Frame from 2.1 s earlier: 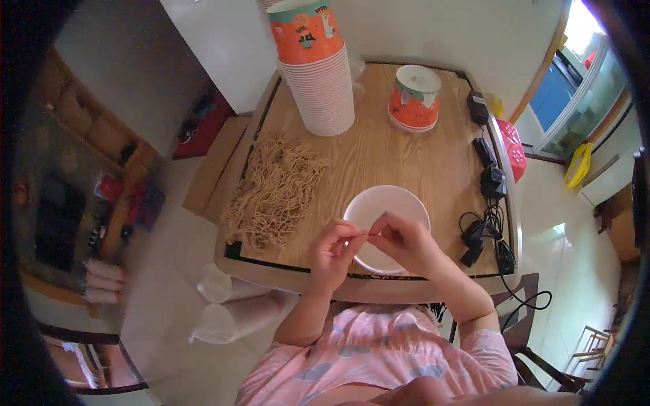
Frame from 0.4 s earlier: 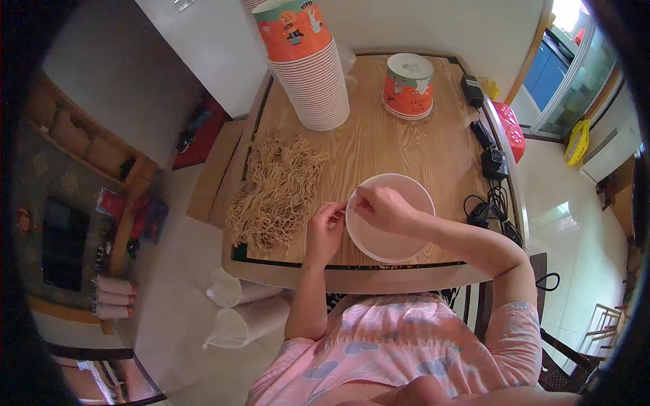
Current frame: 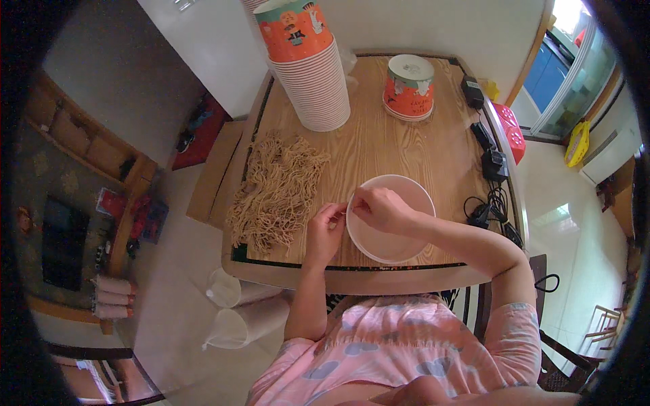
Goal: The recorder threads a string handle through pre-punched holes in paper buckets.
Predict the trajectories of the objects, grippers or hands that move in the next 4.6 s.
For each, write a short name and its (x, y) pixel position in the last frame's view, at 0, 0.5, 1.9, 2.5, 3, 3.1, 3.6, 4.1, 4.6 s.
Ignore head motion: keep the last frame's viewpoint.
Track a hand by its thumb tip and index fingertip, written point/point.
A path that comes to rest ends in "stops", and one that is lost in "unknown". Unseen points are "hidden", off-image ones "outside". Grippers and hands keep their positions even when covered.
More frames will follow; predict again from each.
orange paper bucket with white interior: (391, 220) (391, 220) (372, 225) (368, 224) (373, 233) (373, 235) (374, 239) (370, 236) (367, 240)
tan string handle: (348, 209) (363, 213) hidden (390, 204) (392, 199) (391, 200) (391, 211) stops
left hand: (342, 216)/(346, 205) (358, 216)/(361, 212) (379, 203)/(384, 202) (383, 203)/(387, 202) (383, 199)/(382, 196) (382, 200)/(380, 196) (389, 227)/(380, 218) (383, 209)/(377, 211) (382, 203)/(380, 206)
right hand: (357, 210)/(361, 206) (372, 230)/(365, 217) (390, 246)/(380, 239) (390, 199)/(385, 190) (396, 206)/(394, 200) (393, 208)/(392, 205) (396, 206)/(395, 205) (391, 197)/(391, 198) (388, 199)/(387, 196)

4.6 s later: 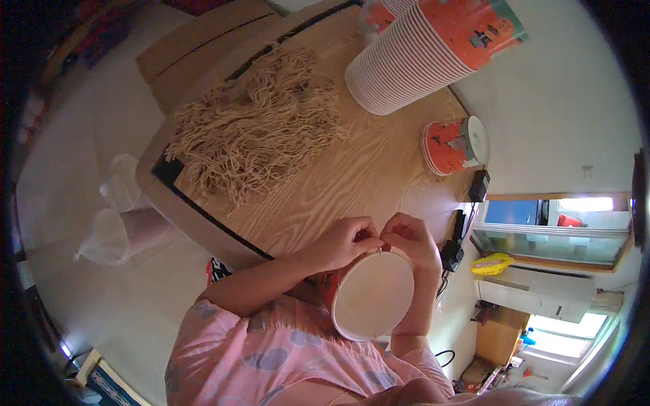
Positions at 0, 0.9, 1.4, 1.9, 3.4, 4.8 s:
right hand: (384, 239)/(384, 236) (401, 220)/(398, 237) (391, 237)/(392, 241) (395, 236)/(395, 242) (392, 244)/(393, 237) (389, 245)/(389, 241)

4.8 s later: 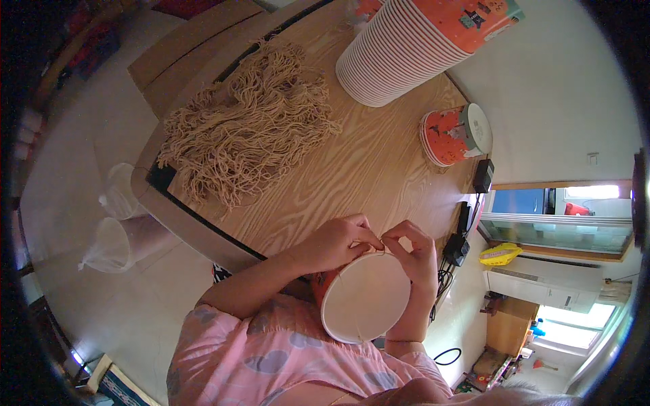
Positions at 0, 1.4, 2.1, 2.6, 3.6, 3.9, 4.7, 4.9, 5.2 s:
left hand: (372, 252)/(379, 248) (379, 245)/(377, 243) (383, 244)/(378, 243) (382, 240)/(379, 244) (380, 239)/(376, 243) (379, 240)/(377, 243) (377, 244)/(375, 241) stops

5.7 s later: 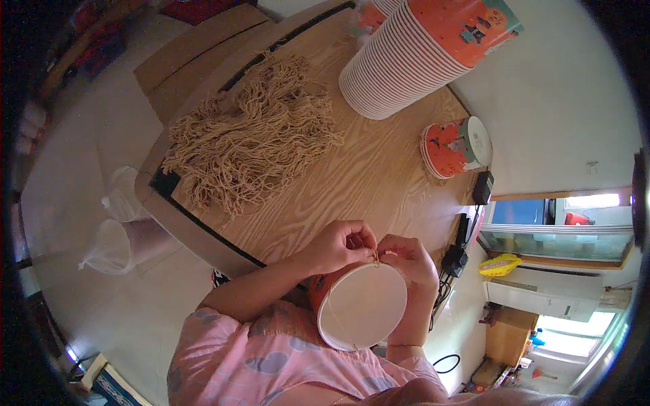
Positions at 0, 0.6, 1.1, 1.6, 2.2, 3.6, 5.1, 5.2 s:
right hand: (382, 259)/(377, 255) (385, 256)/(385, 253) (387, 263)/(392, 260) unknown

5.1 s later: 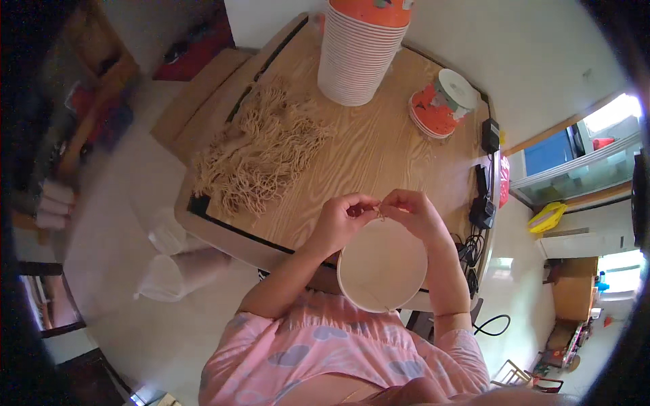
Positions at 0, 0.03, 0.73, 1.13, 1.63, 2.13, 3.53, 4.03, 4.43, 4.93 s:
tan string handle: (379, 212) (379, 212) (379, 216) (376, 214) (375, 214) (373, 215) (369, 212) (367, 229) stops
left hand: (376, 213)/(377, 205) (376, 212)/(376, 205) (370, 212)/(371, 208) (373, 214)/(371, 210) (369, 213)/(369, 210) (366, 209)/(367, 206) (365, 205)/(365, 201) stops

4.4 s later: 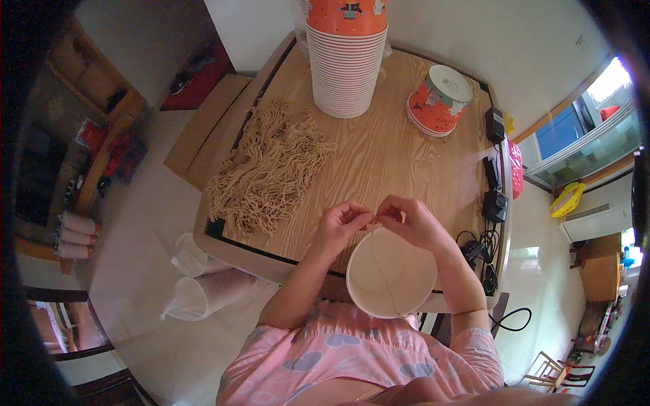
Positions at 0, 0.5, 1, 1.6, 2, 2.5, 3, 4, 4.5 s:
left hand: (370, 217)/(369, 213) (368, 214)/(367, 211) (369, 214)/(368, 211) (373, 218)/(373, 214) (361, 204)/(363, 197) (366, 207)/(367, 202) (368, 205)/(368, 202) (376, 206)/(373, 207) (371, 200)/(370, 201)
right hand: (383, 221)/(383, 218) (381, 218)/(383, 217) (381, 217)/(381, 216) (380, 216)/(382, 211) (380, 210)/(381, 209) (380, 209)/(381, 207) (379, 208)/(379, 203) (382, 197)/(379, 199) (381, 202)/(380, 202)

